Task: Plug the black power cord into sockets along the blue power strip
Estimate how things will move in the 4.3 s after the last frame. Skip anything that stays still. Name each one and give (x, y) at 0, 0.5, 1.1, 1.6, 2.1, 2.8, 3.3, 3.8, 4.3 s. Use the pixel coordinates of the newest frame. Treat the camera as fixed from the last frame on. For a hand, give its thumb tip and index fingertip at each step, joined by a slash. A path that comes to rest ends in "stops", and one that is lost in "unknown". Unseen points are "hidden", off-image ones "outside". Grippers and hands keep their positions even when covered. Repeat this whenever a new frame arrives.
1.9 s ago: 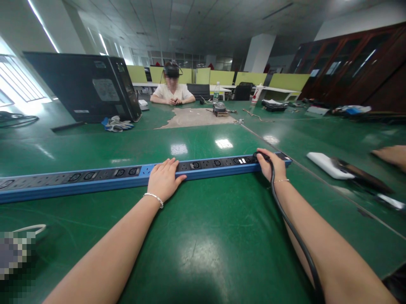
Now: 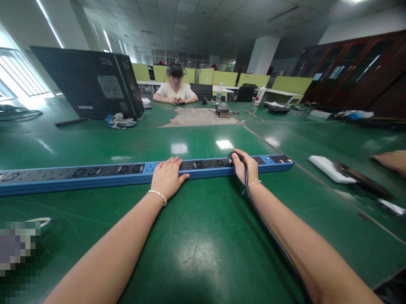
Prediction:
black power cord with plug: (256, 209) (254, 209) (245, 213) (245, 214) (243, 213) (254, 210) (217, 211) (201, 211) (194, 214)
right hand: (234, 155)/(232, 151) (234, 155)/(232, 150) (230, 160)/(229, 154) (231, 162)/(229, 155) (229, 163)/(229, 155) (237, 155)/(237, 150) (192, 161)/(192, 154) (182, 162)/(184, 156) (190, 170)/(185, 158)

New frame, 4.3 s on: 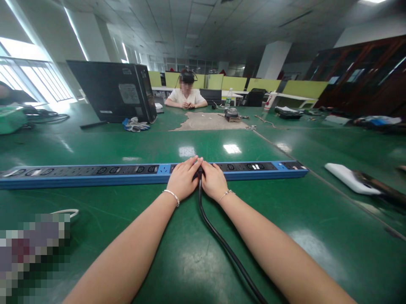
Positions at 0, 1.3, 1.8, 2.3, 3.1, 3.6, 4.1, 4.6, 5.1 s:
black power cord with plug: (204, 216) (200, 212) (152, 219) (153, 219) (156, 221) (125, 221) (120, 225) (120, 227) (119, 229)
left hand: (196, 176)/(200, 159) (201, 161)/(202, 152) (160, 164)/(162, 156) (165, 168)/(166, 160) (166, 168)/(166, 161) (125, 164)/(122, 156) (124, 167)/(124, 159) (127, 170)/(128, 162) (128, 170)/(129, 163)

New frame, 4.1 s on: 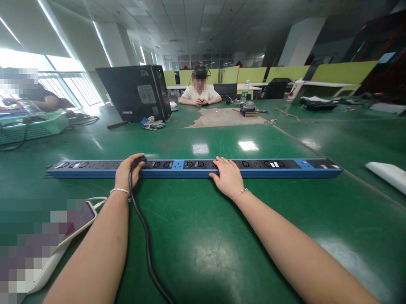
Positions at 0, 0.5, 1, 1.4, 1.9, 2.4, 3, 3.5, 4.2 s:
black power cord with plug: (140, 214) (140, 216) (140, 218) (141, 218) (158, 215) (166, 214) (166, 216) (164, 209) (199, 213)
left hand: (143, 162)/(143, 155) (146, 165)/(146, 158) (146, 166)/(147, 159) (146, 165)/(146, 158) (169, 161)/(168, 151) (176, 162)/(178, 154) (179, 166)/(182, 159) (170, 158)/(169, 149) (211, 161)/(212, 153)
right hand: (211, 173)/(212, 162) (211, 173)/(213, 162) (211, 174)/(213, 162) (212, 173)/(213, 162) (211, 173)/(213, 162) (211, 173)/(213, 162) (213, 172)/(215, 160) (222, 166)/(218, 160) (225, 164)/(221, 164)

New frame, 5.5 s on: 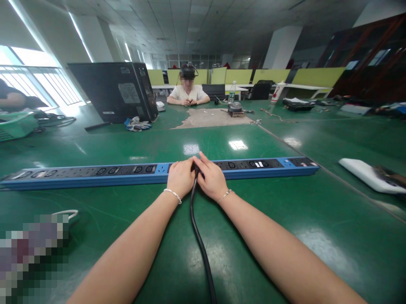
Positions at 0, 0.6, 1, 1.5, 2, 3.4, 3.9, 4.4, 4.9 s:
black power cord with plug: (193, 218) (193, 219) (194, 219) (236, 214) (269, 213) (279, 215) (305, 221) (300, 222) (301, 223)
right hand: (200, 172)/(195, 157) (198, 168)/(190, 163) (197, 166)/(191, 158) (226, 159)/(224, 151) (248, 157)/(242, 153) (269, 152)/(273, 144) (280, 157)/(280, 152) (276, 160)/(275, 155) (278, 160)/(277, 155)

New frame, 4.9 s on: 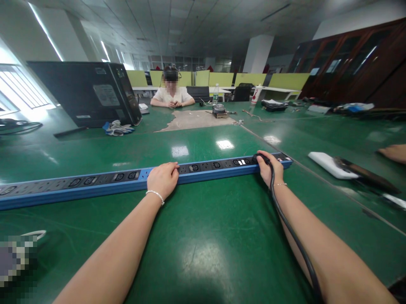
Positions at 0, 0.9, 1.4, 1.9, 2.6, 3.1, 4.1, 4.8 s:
black power cord with plug: (280, 214) (292, 214) (292, 214) (291, 213) (281, 212) (281, 214) (252, 210) (239, 215)
right hand: (258, 158)/(257, 153) (267, 157)/(267, 152) (267, 157)/(267, 153) (265, 153)/(264, 151) (258, 157)/(257, 153) (258, 158)/(258, 154) (228, 158)/(227, 155) (227, 165)/(225, 158)

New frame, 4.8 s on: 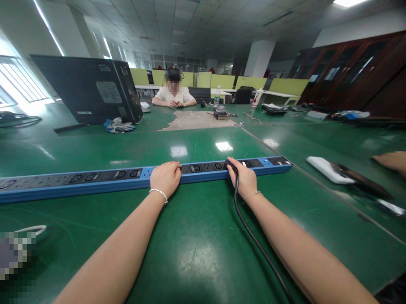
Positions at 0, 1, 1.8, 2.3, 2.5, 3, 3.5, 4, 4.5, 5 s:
black power cord with plug: (240, 215) (199, 213) (189, 219) (188, 219) (188, 218) (186, 218) (187, 213) (130, 225) (137, 229) (138, 228)
left hand: (178, 168)/(181, 167) (177, 168)/(180, 167) (183, 172)/(184, 156) (185, 171)/(185, 160) (186, 170)/(187, 163) (186, 171)/(187, 165) (180, 161)/(177, 152) (145, 169)/(146, 162) (150, 173)/(149, 166) (154, 174)/(149, 166)
right hand: (229, 166)/(227, 159) (182, 164)/(181, 159) (187, 172)/(182, 162) (193, 179)/(189, 163) (194, 179)/(188, 163) (195, 176)/(188, 164) (193, 178)/(187, 165) (192, 178)/(185, 169) stops

